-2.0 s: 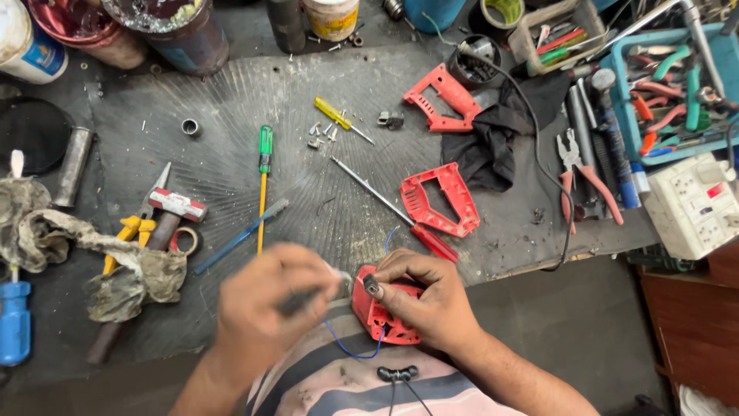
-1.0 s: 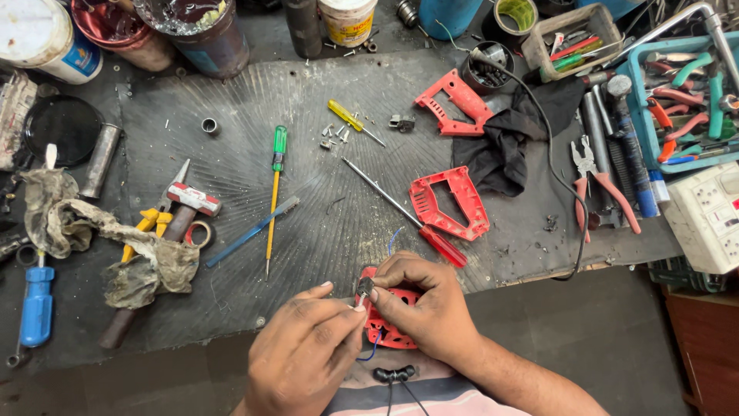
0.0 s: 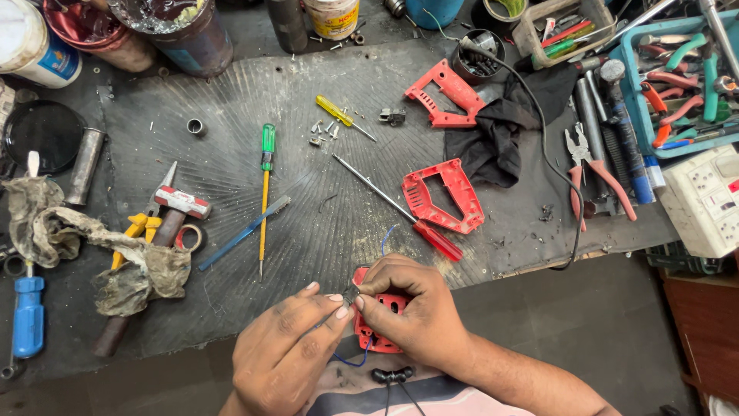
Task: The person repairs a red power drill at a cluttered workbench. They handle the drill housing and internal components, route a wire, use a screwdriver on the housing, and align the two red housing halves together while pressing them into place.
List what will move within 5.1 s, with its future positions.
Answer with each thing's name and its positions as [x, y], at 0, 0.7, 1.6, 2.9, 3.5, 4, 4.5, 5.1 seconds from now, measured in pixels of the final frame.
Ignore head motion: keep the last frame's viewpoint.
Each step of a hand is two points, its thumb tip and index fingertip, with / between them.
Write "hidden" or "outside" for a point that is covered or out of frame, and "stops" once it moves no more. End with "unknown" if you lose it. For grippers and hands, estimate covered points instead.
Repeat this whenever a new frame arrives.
red drill motor housing with blue wire: [379, 314] [406, 195] [417, 65] [406, 18] [372, 79] [277, 4] outside outside
small black carbon brush holder: [351, 297] [379, 182] [388, 60] [387, 30] [380, 56] outside hidden hidden
left hand: [342, 325]/[342, 308] [373, 197]/[372, 160] [387, 79]/[381, 56] [378, 45]/[364, 29] [387, 108]/[364, 39] [289, 48]/outside [233, 4]/outside [270, 8]/outside
right hand: [360, 304]/[366, 300] [390, 192]/[392, 184] [399, 78]/[394, 49] [397, 26]/[386, 1] [380, 65]/[383, 50] outside outside outside

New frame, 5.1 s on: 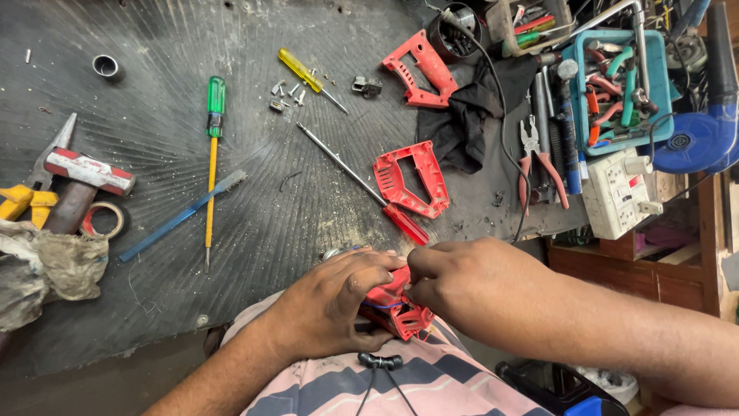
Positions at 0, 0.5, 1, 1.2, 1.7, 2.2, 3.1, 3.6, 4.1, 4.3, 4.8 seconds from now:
red drill motor housing with blue wire: [395, 302] [397, 270] [399, 262] [402, 263] [390, 252] [392, 246] [373, 283] [487, 253] [464, 234] [440, 235] [425, 223]
small yellow screwdriver: [309, 79] [309, 79] [309, 79] [309, 79] [309, 79] [309, 79] [309, 79] outside outside [389, 176] [385, 283]
small black carbon brush holder: hidden hidden hidden hidden hidden [405, 235] [395, 279] [493, 245] [480, 230] [454, 237] [436, 229]
left hand: [396, 340]/[387, 273] [395, 305]/[389, 240] [393, 302]/[388, 235] [395, 301]/[393, 236] [388, 286]/[378, 224] [391, 283]/[376, 212] [273, 92]/[263, 61] outside outside [419, 195]/[337, 104] [438, 298]/[392, 239]
right hand: [441, 314]/[436, 303] [433, 274]/[411, 265] [432, 265]/[429, 256] [432, 265]/[429, 256] [415, 261]/[420, 239] [422, 251]/[413, 228] [414, 279]/[354, 273] [525, 234]/[438, 240] [496, 232]/[419, 228] [465, 238]/[397, 234] [442, 235]/[378, 225]

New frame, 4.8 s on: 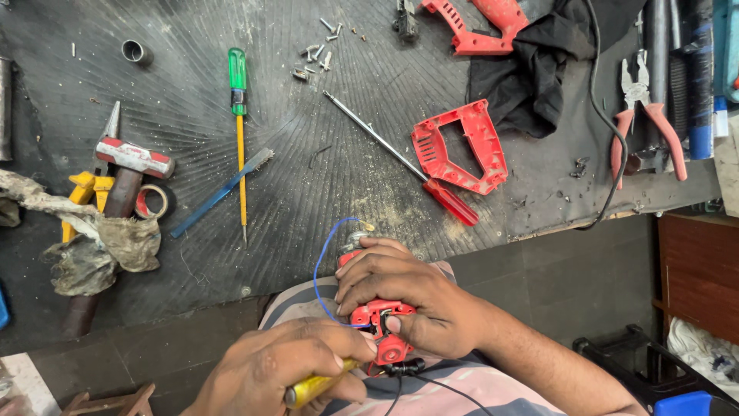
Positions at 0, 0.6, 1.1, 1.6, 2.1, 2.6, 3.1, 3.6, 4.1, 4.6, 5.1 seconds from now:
red drill motor housing with blue wire: [379, 317] [376, 313] [372, 315] [376, 314] [376, 295] [381, 293] [382, 297] [379, 301] [373, 309] stops
small yellow screwdriver: [321, 382] [346, 378] [359, 411] [245, 403] [359, 360] [334, 314] [338, 298] [337, 306] [329, 310] [324, 307] [328, 300]
small black carbon brush holder: [386, 322] [381, 319] [380, 320] [386, 322] [382, 306] [387, 307] [389, 309] [381, 313] [373, 321] stops
left hand: [362, 388]/[326, 356] [388, 376]/[356, 350] [382, 396]/[367, 375] [324, 389]/[324, 376] [366, 360]/[374, 318] [373, 323]/[365, 289] [378, 321]/[368, 291] [376, 328]/[358, 301] [369, 335]/[352, 303] [366, 335]/[354, 303] [376, 331]/[376, 287]
right hand: [382, 334]/[349, 311] [381, 329]/[343, 309] [386, 332]/[344, 309] [398, 338]/[352, 314] [409, 367]/[385, 310] [432, 342]/[416, 304] [403, 322]/[414, 311] [399, 325]/[421, 298] [397, 334]/[405, 304] [401, 330]/[404, 306] [398, 322]/[404, 303]

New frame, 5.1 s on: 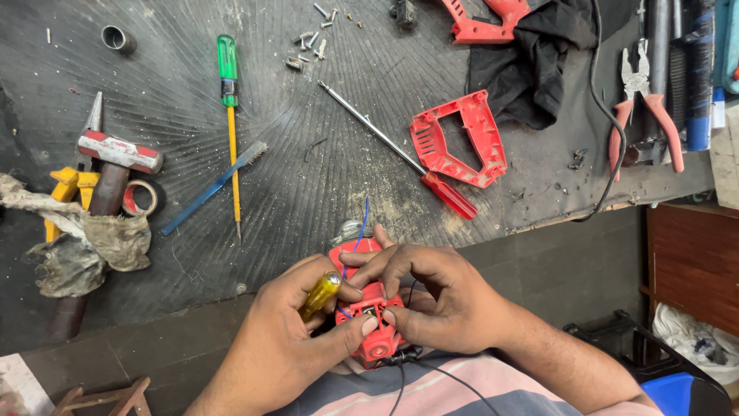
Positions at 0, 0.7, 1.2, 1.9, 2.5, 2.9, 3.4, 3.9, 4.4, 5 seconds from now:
red drill motor housing with blue wire: [366, 304] [364, 308] [365, 302] [388, 311] [396, 305] [387, 323] [383, 344] [368, 314] [402, 309] [378, 297]
small yellow screwdriver: [321, 295] [326, 298] [341, 324] [372, 312] [276, 260] [324, 198] [292, 219] stops
left hand: [368, 324]/[368, 281] [359, 328]/[344, 288] [360, 335]/[351, 306] [387, 353]/[388, 301] [310, 268]/[288, 269] [313, 204]/[295, 197] [304, 72]/[291, 54] [294, 31]/[291, 24] [389, 331]/[385, 311] [383, 357]/[370, 320]
right hand: [389, 315]/[395, 297] [389, 323]/[384, 295] [391, 322]/[381, 293] [408, 315]/[397, 284] [428, 366]/[391, 281] [423, 386]/[398, 293] [416, 408]/[409, 333] [402, 372]/[391, 342] [466, 359]/[448, 297] [409, 360]/[407, 337]

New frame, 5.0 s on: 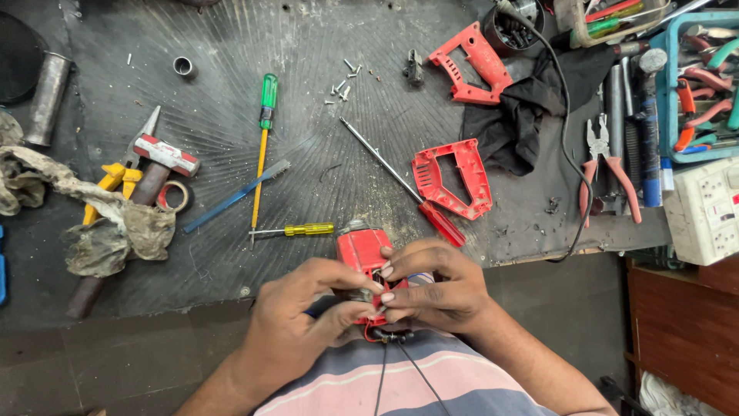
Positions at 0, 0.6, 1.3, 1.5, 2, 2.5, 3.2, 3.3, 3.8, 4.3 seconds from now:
red drill motor housing with blue wire: [367, 268] [370, 281] [374, 276] [376, 279] [346, 279] [355, 263] stops
small black carbon brush holder: hidden [369, 336] [372, 325] [364, 306] [341, 317] [352, 307] [361, 303] [362, 306] [364, 308] [363, 297]
left hand: [367, 310]/[360, 280] [353, 361]/[354, 340] [370, 357]/[361, 341] [356, 326]/[347, 316] [320, 332]/[313, 315] [320, 315]/[330, 307] [318, 324]/[341, 307] [321, 327]/[341, 309] [328, 339]/[343, 308] [331, 330]/[338, 300]
right hand: [387, 320]/[386, 297] [413, 303]/[431, 299] [423, 253]/[406, 259] [412, 329]/[405, 303] [350, 323]/[350, 314] [357, 316]/[359, 295] [369, 315]/[370, 290] [369, 322]/[368, 293] [368, 328]/[370, 299] [366, 318]/[369, 292]

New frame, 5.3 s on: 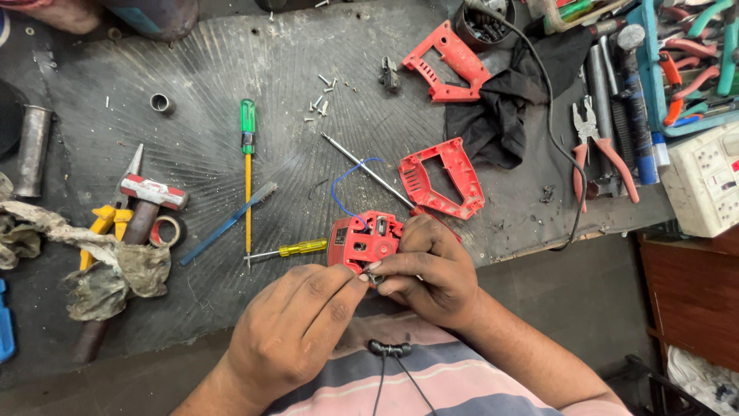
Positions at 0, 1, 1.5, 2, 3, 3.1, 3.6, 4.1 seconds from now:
red drill motor housing with blue wire: [366, 242] [367, 255] [367, 257] [367, 256] [361, 250] [361, 247] [358, 252] [345, 256]
small black carbon brush holder: [372, 278] [371, 296] [374, 301] [379, 302] [368, 297] [367, 293] [367, 297] [351, 296]
left hand: [345, 308]/[355, 273] [359, 307]/[351, 291] [364, 309]/[353, 296] [369, 308]/[365, 297] [345, 335]/[351, 316] [344, 325]/[352, 305] [363, 324]/[361, 303] [338, 332]/[360, 306]
right hand: [375, 296]/[378, 267] [375, 313]/[376, 288] [380, 319]/[378, 293] [383, 321]/[380, 292] [376, 309]/[383, 288] [373, 307]/[380, 281] [373, 311]/[378, 292] [420, 281]/[429, 247]

